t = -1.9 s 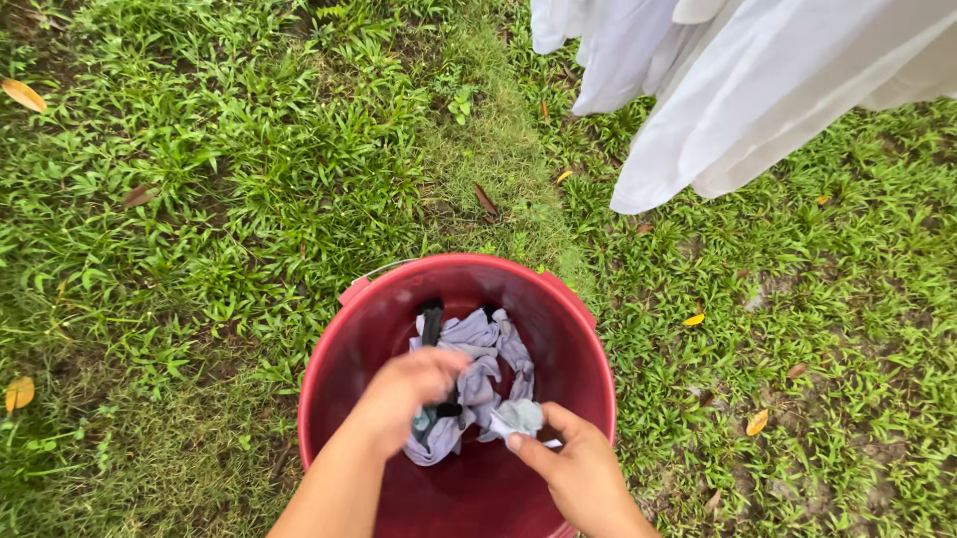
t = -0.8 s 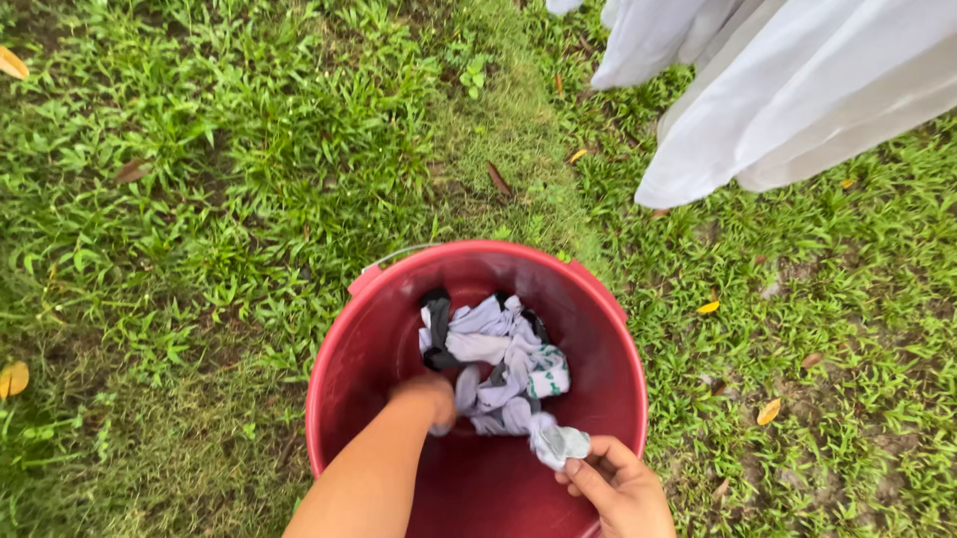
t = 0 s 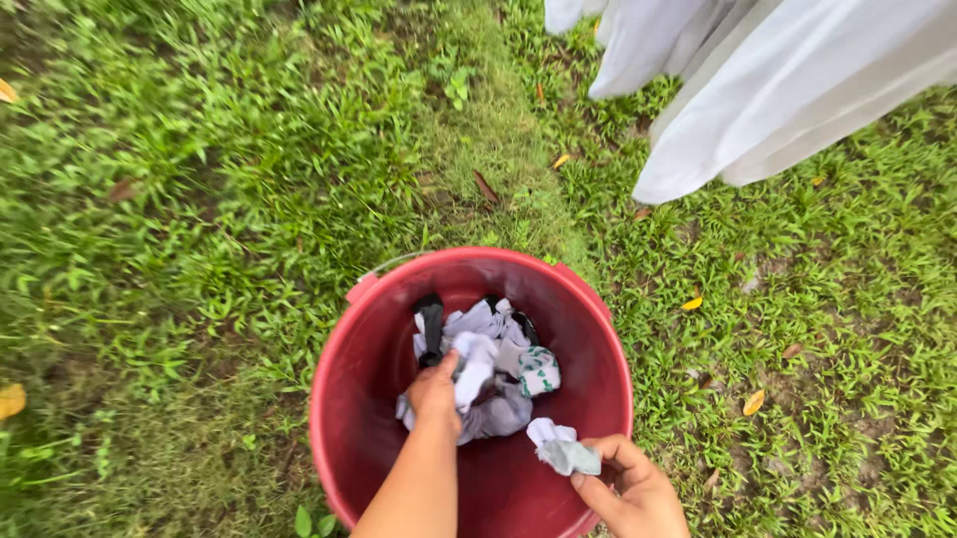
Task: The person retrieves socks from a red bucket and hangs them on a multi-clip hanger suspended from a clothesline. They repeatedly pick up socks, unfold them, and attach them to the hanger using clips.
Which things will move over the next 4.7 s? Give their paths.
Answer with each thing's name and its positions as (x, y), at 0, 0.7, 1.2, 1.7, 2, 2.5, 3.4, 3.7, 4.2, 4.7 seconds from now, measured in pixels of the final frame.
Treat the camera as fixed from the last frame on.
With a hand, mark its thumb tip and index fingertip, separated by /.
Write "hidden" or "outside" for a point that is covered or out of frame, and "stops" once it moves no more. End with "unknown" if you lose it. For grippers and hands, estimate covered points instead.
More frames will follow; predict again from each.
white sock with grey sole: (562, 448) (578, 530) outside outside outside outside outside outside outside outside
white sock with grey sole: (473, 368) (443, 409) (566, 514) (598, 523) outside outside outside outside outside outside
left hand: (455, 354)/(451, 363) (439, 390)/(439, 366) (462, 439)/(531, 411) (512, 500)/(451, 428) outside outside/(701, 520) outside outside outside outside
right hand: (577, 478)/(578, 458) (601, 532)/(585, 490) outside/(649, 518) (683, 513)/(652, 493) outside/(664, 519) outside outside outside outside outside

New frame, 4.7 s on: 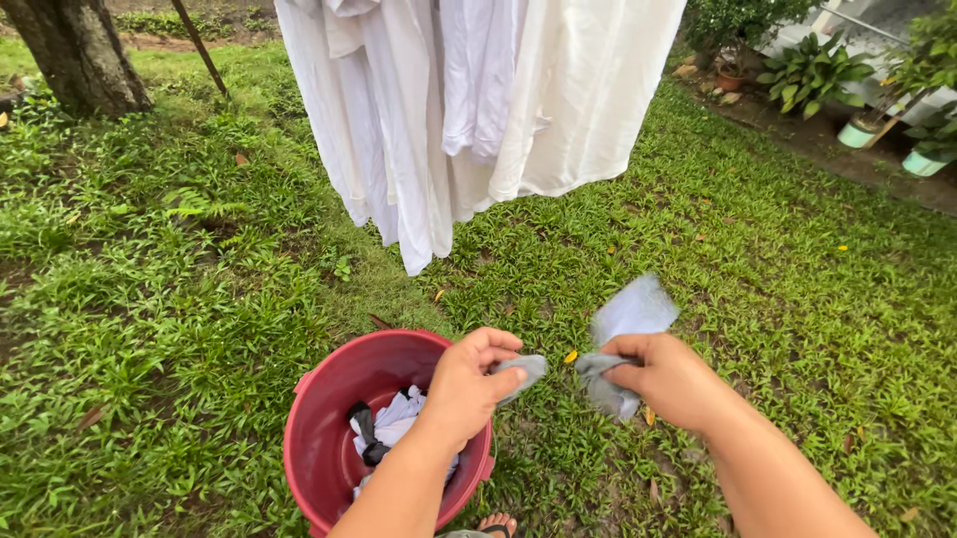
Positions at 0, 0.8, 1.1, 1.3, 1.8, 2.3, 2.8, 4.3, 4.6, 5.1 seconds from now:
white sock with grey sole: (622, 351) (590, 371) (586, 418) (604, 378) (710, 381) outside hidden outside outside outside
white sock with grey sole: (519, 375) (560, 370) (565, 406) (582, 355) (694, 376) outside hidden outside outside outside
left hand: (523, 375)/(521, 350) (585, 377)/(579, 363) (601, 374)/(597, 361) (610, 357)/(605, 346) (694, 312)/(682, 304) outside outside outside outside outside
right hand: (603, 382)/(594, 373) (593, 355)/(591, 368) (603, 345)/(595, 371) (614, 368)/(611, 372) (743, 325)/(745, 333) outside unknown

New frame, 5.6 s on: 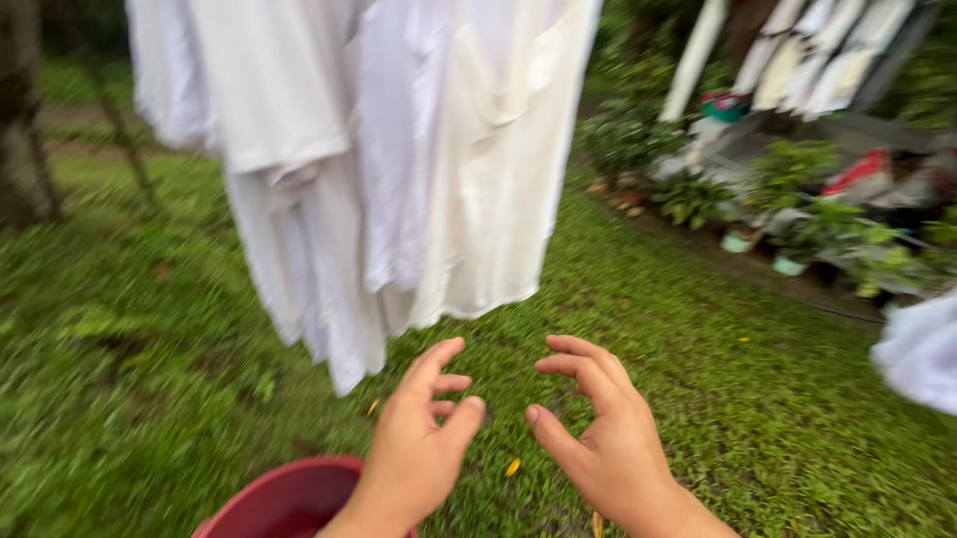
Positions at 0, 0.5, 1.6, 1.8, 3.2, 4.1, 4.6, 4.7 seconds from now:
left hand: (475, 401)/(457, 335) (276, 537)/(254, 496) outside outside outside outside outside outside
right hand: (532, 412)/(542, 367) (384, 527)/(387, 497) outside outside outside outside outside outside

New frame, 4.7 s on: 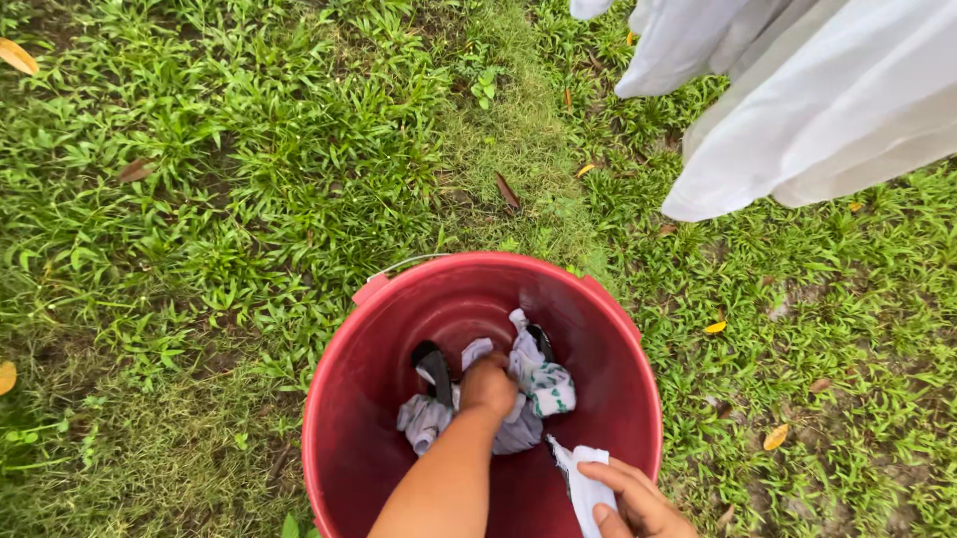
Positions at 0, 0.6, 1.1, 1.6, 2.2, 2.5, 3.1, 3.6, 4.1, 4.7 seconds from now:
white, grey and black sock: (583, 481) (583, 491) (657, 485) outside outside outside outside outside outside outside
white, grey and black sock: hidden (507, 409) (553, 531) outside outside outside outside outside outside outside
left hand: (506, 378)/(501, 362) (499, 409)/(506, 409) (484, 503)/(487, 490) outside/(662, 532) (651, 518)/outside outside outside outside outside outside
right hand: (599, 506)/(586, 471) (584, 520)/(582, 466) outside outside outside outside outside outside outside outside

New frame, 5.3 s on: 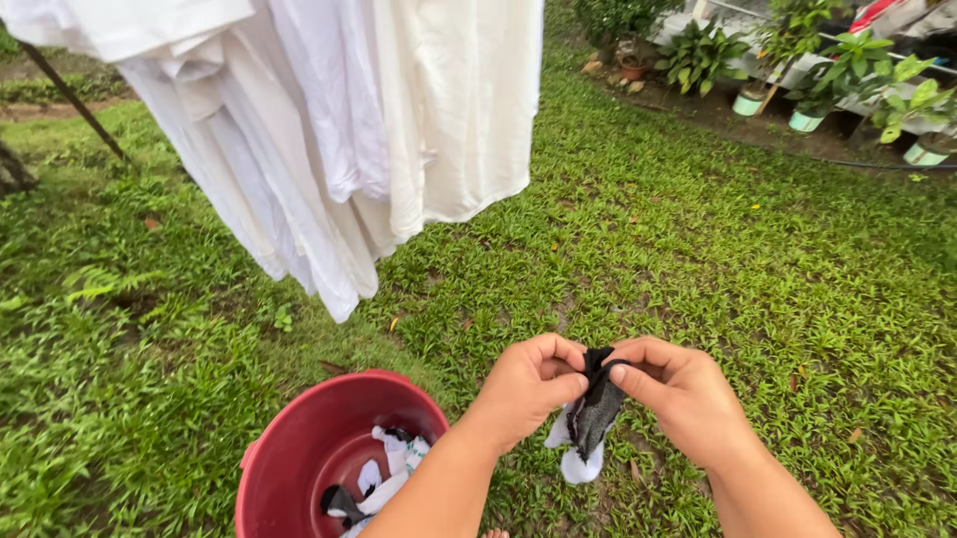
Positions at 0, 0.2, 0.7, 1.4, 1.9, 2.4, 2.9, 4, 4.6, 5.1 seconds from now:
white, grey and black sock: (594, 411) (613, 400) (659, 399) (636, 381) (751, 300) outside outside outside outside outside
white, grey and black sock: (571, 411) (593, 396) (649, 395) (627, 383) (738, 297) outside outside outside outside outside
left hand: (585, 382)/(579, 368) (587, 372)/(578, 358) (617, 375)/(617, 340) (641, 344)/(650, 313) (762, 218)/(757, 207) outside outside outside outside outside
right hand: (615, 373)/(605, 365) (641, 367)/(633, 361) (668, 374)/(666, 373) (666, 356)/(667, 350) (793, 245)/(783, 218) outside unknown

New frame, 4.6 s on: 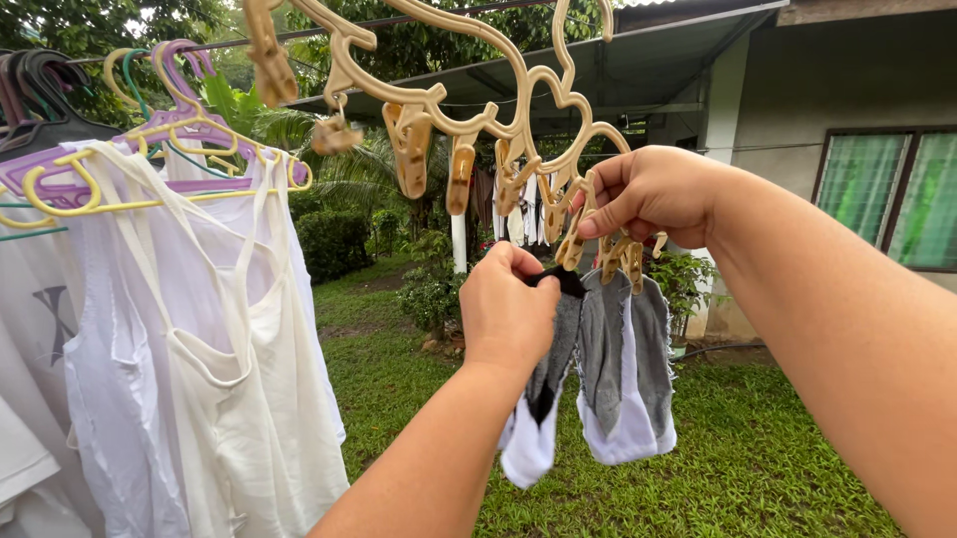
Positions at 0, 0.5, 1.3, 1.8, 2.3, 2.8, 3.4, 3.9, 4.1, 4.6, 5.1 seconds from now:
white, grey and black sock: (541, 377) (552, 362) (550, 358) hidden hidden hidden hidden hidden hidden hidden hidden
beige multi-clip hanger: (523, 134) (530, 142) (594, 261) hidden hidden hidden hidden hidden hidden hidden hidden
left hand: (554, 281)/(534, 276) (561, 266)/(551, 262) (418, 532)/(400, 494) outside outside outside outside outside outside outside outside
right hand: (583, 229)/(581, 213) (586, 233)/(583, 216) outside/(478, 475) outside outside outside outside outside outside outside outside

